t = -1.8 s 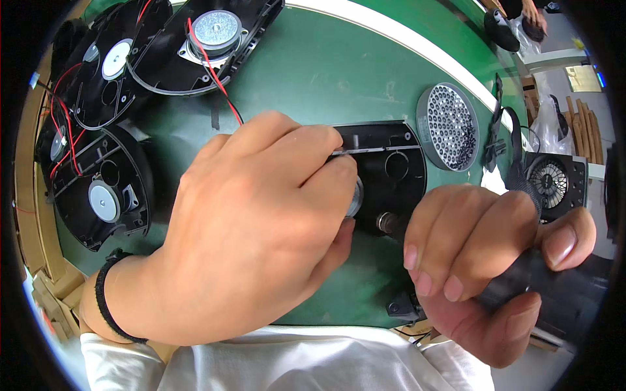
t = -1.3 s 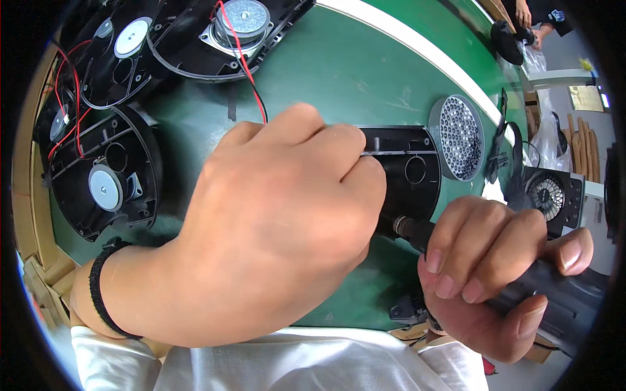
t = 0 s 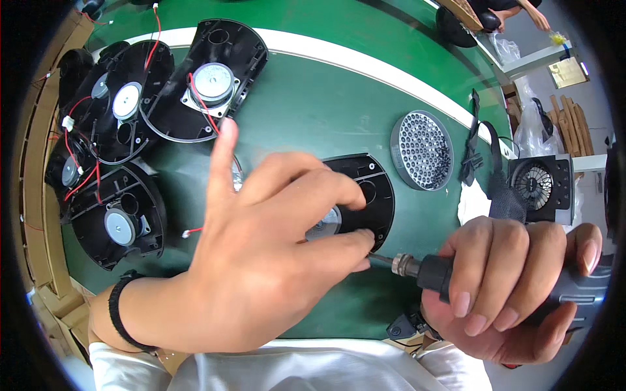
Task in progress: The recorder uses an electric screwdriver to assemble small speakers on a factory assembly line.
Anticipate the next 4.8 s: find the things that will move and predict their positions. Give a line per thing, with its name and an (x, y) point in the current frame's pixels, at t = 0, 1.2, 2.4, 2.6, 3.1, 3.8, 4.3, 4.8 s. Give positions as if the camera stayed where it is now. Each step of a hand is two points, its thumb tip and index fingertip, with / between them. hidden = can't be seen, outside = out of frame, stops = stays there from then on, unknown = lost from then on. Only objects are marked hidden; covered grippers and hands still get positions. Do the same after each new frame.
black electric screwdriver: (528, 285) (512, 274) (472, 254) (474, 258) (460, 268) (551, 238) (560, 221) (563, 210)
black speaker housing with red wire: hidden hidden hidden hidden hidden outside outside (350, 58)
left hand: (328, 267)/(350, 239) (300, 268)/(331, 213) (296, 249)/(329, 203) (297, 249)/(329, 205) (299, 253)/(329, 207) outside (172, 5)/(154, 1) (307, 93)/(296, 45)
right hand: (564, 316)/(583, 235) (543, 305)/(575, 196) (495, 272)/(512, 196) (493, 277)/(510, 207) (444, 281)/(472, 222) (582, 242)/(587, 181) (574, 217)/(574, 164) (589, 210)/(583, 152)

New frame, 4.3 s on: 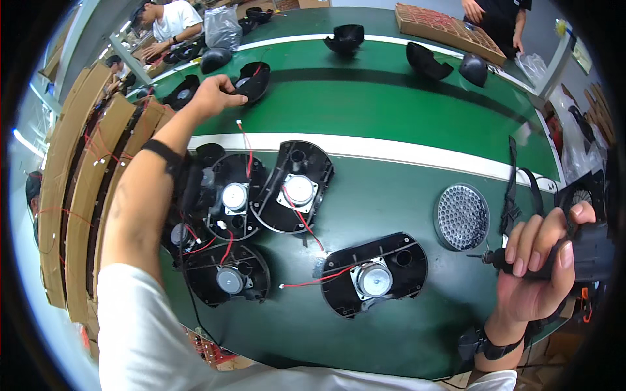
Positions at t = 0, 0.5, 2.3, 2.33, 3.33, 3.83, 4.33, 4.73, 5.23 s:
black electric screwdriver: (558, 256) (565, 243) (530, 210) (530, 209) (479, 333) (467, 329) (456, 334) (447, 335) (510, 379)
black speaker housing with red wire: (375, 274) (375, 274) (382, 295) (383, 293) (389, 308) (390, 308) (390, 308) (388, 307) (392, 311)
black speaker housing with red wire: (250, 84) (389, 154) (366, 170) stops
left hand: (244, 102)/(227, 97) (361, 189)/(348, 155) (361, 327)/(370, 290) (362, 325)/(372, 289) (356, 337)/(394, 302) (359, 338)/(395, 305) (361, 330)/(398, 306) (355, 338)/(395, 309) (369, 332)/(393, 304)
right hand: (568, 249)/(572, 195) (592, 233)/(580, 178) (533, 198)/(511, 185) (536, 199)/(515, 182) (476, 366)/(526, 311) (474, 353)/(511, 310) (462, 354)/(494, 319) (441, 364)/(480, 332) (472, 382)/(515, 338)

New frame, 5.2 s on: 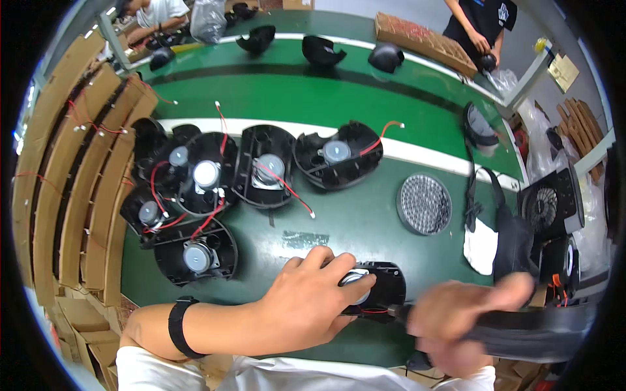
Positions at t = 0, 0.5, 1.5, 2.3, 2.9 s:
black electric screwdriver: (499, 330) (572, 240) (543, 193) (508, 174) (491, 177)
black speaker housing with red wire: (360, 289) (343, 63) (334, 77) (334, 77) hidden
black speaker housing with red wire: (322, 51) (322, 51) (305, 26) (338, 271) (339, 257)
left hand: (339, 312)/(360, 282) (336, 81)/(327, 58) (290, 20)/(269, 19) (292, 323)/(277, 247) (318, 300)/(325, 267)
right hand: (458, 338)/(493, 291) (577, 226)/(574, 202) (531, 176)/(528, 154) (477, 166)/(482, 152) (482, 164)/(482, 148)

